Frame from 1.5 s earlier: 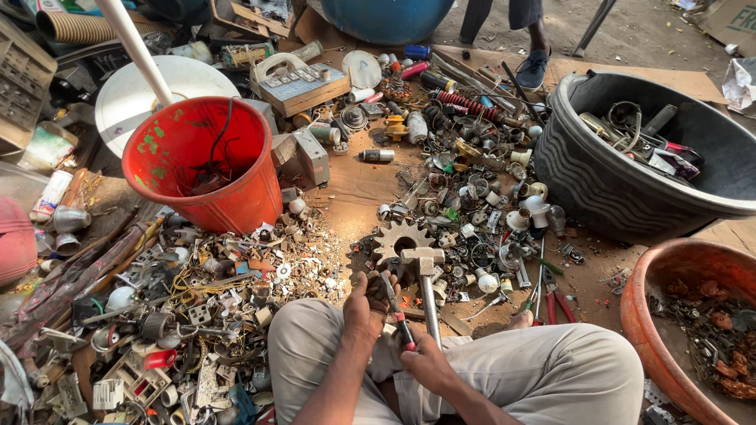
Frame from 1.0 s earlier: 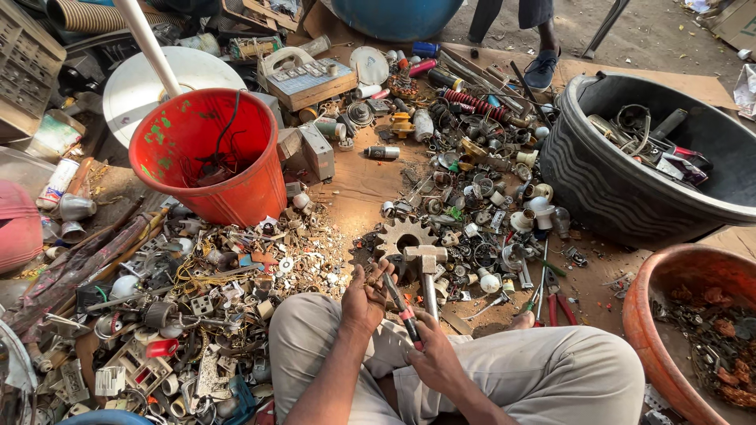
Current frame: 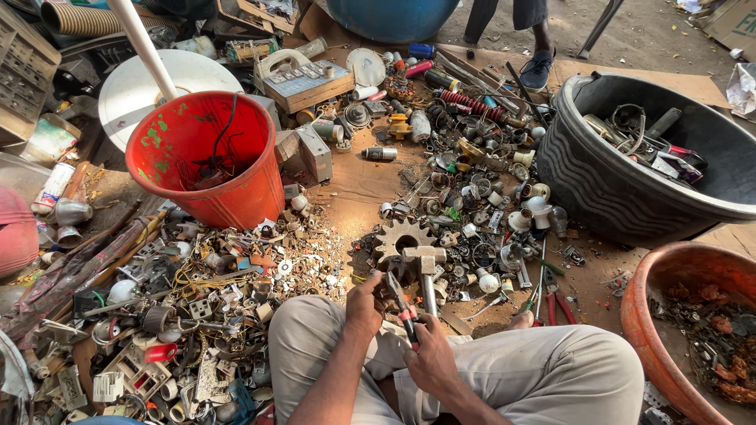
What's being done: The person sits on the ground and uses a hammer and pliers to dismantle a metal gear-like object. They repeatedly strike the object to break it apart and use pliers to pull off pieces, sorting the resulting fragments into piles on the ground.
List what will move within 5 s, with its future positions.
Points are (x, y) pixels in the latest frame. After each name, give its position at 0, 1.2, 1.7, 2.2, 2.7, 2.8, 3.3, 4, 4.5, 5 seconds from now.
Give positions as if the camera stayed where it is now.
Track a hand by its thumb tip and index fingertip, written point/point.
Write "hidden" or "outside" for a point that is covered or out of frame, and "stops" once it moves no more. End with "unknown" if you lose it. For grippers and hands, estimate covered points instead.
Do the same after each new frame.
red and black handled pliers: (405, 313) (402, 311) (418, 303) (417, 314) (415, 327) stops
small dark metal electrical parts: (383, 293) (378, 289) (371, 290) (390, 296) (395, 295) (401, 298) (389, 289) (388, 299) (392, 296) (411, 294)
short yellow wires: hidden hidden hidden (360, 270) (367, 281) (378, 282) (359, 280) (371, 285) (380, 289) (385, 279)
left hand: (376, 273)/(382, 275) (361, 268)/(372, 270) (355, 265)/(375, 259) (370, 272)/(388, 265) (383, 274)/(394, 275) (395, 282)/(401, 283) (372, 268)/(389, 274) (366, 271)/(395, 268) (372, 268)/(398, 271) (404, 279)/(407, 300)
right hand: (408, 347)/(413, 336) (409, 350)/(406, 317) (417, 336)/(418, 332) (391, 308)/(395, 299) (406, 288)/(408, 284) (408, 287)/(413, 282) (419, 286)/(417, 294) (393, 299)/(403, 299) (405, 285)/(405, 281) (417, 281)/(414, 291)

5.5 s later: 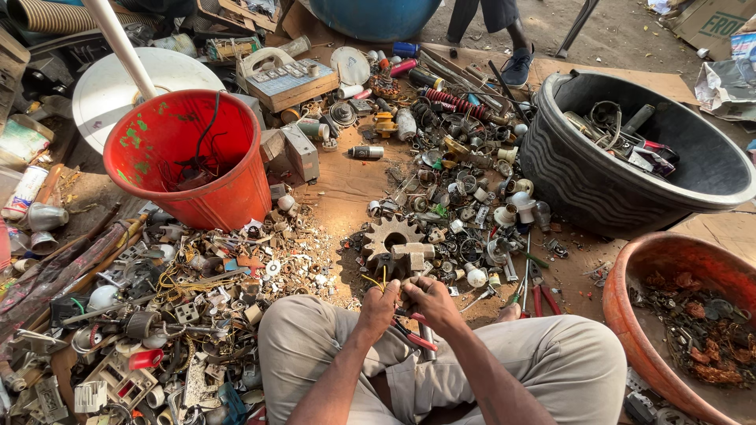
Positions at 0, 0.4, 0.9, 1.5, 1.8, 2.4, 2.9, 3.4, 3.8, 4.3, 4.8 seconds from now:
red and black handled pliers: (411, 329) (411, 329) (411, 329) (411, 329) (411, 329) (398, 298) (400, 295) (392, 297) stops
small dark metal electrical parts: (402, 294) (397, 296) (391, 296) (395, 293) (397, 291) (363, 275) stops
short yellow wires: (378, 277) (377, 278) (378, 279) (408, 264) (374, 278) (358, 262) (359, 261) (353, 270) stops
left hand: (395, 281)/(397, 302) (392, 280)/(397, 300) (396, 282)/(394, 306) (390, 276)/(402, 281) (394, 278)/(402, 278) (360, 267)/(364, 269) (367, 268)/(365, 263) (363, 269)/(365, 264) (369, 270)/(368, 266) stops
right hand: (405, 285)/(403, 291) (402, 294)/(403, 288) (423, 280)/(416, 281) (424, 278)/(420, 277) (404, 292)/(398, 284) (412, 304)/(415, 314) (417, 325)/(394, 303) (402, 337)/(388, 309) (403, 332)/(389, 312) (401, 328)/(396, 322) (399, 329)/(396, 317)

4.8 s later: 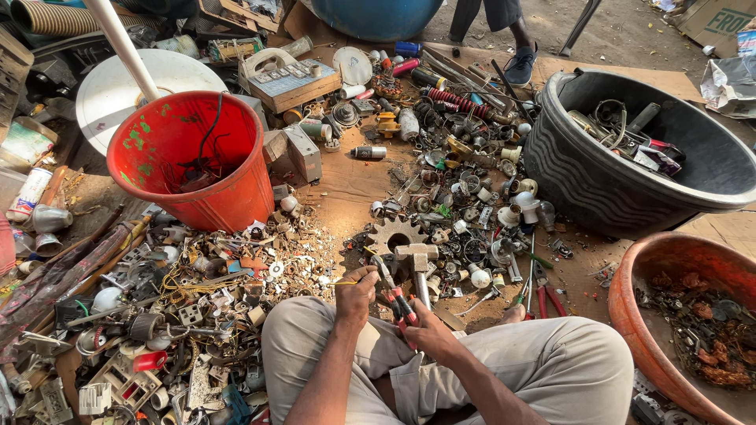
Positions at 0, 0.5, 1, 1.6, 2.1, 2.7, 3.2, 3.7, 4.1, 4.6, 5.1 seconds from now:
red and black handled pliers: (393, 295) (395, 295) (395, 315) (396, 330) (413, 292) (410, 267) (461, 247) (459, 254) (436, 269) (443, 305) (403, 309)
small dark metal electrical parts: (371, 275) (371, 276) (360, 281) (352, 284) (372, 289) (400, 316) (406, 317) (403, 314) (398, 315) (373, 276) (376, 282)
short yellow wires: (358, 274) (358, 273) (356, 276) (356, 278) (356, 280) (387, 291) (416, 301) (414, 292) (410, 311) (378, 261) (396, 258)
left hand: (376, 273)/(377, 268) (374, 273)/(374, 270) (355, 266)/(356, 263) (348, 263)/(347, 264) (375, 273)/(377, 270) (409, 331)/(411, 330) (414, 295)/(418, 303) (407, 293)/(411, 294) (402, 299)/(405, 301) (368, 265)/(375, 269) (375, 268)/(375, 271)
right hand: (403, 330)/(400, 319) (390, 325)/(389, 307) (399, 345)/(399, 350) (415, 364)/(399, 346) (412, 326)/(417, 291) (413, 296)/(407, 263) (437, 272)/(454, 242) (435, 281)/(455, 253) (430, 292)/(441, 262) (435, 316)/(431, 292) (420, 350)/(407, 307)

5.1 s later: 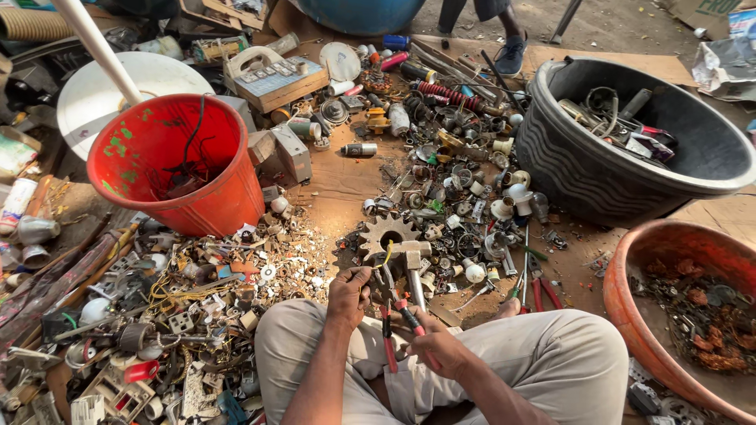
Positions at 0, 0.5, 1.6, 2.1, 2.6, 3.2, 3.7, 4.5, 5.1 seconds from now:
red and black handled pliers: (393, 309) (398, 307) (407, 291) (387, 327) (408, 319) (401, 319) stops
small dark metal electrical parts: (367, 282) (371, 285) (369, 281) (360, 285) (348, 279) (352, 285) (342, 277) (363, 289) (455, 303)
short yellow wires: (386, 256) (395, 263) hidden (368, 281) (352, 288) (351, 286) (373, 253) hidden hidden
left hand: (365, 268)/(366, 270) (375, 277)/(377, 280) (374, 274)/(379, 279) (357, 269)/(363, 269) (336, 268)/(341, 271) (339, 266)/(347, 264) (334, 268)/(337, 263) (343, 262)/(362, 276) (331, 258)/(347, 253)
right hand: (412, 349)/(398, 306) (411, 345)/(397, 315) (410, 318)/(409, 302) (392, 358)/(381, 337) (411, 344)/(413, 341) (362, 299)/(365, 290) (377, 265)/(375, 263) (390, 281)/(372, 285) (465, 288)/(452, 285)

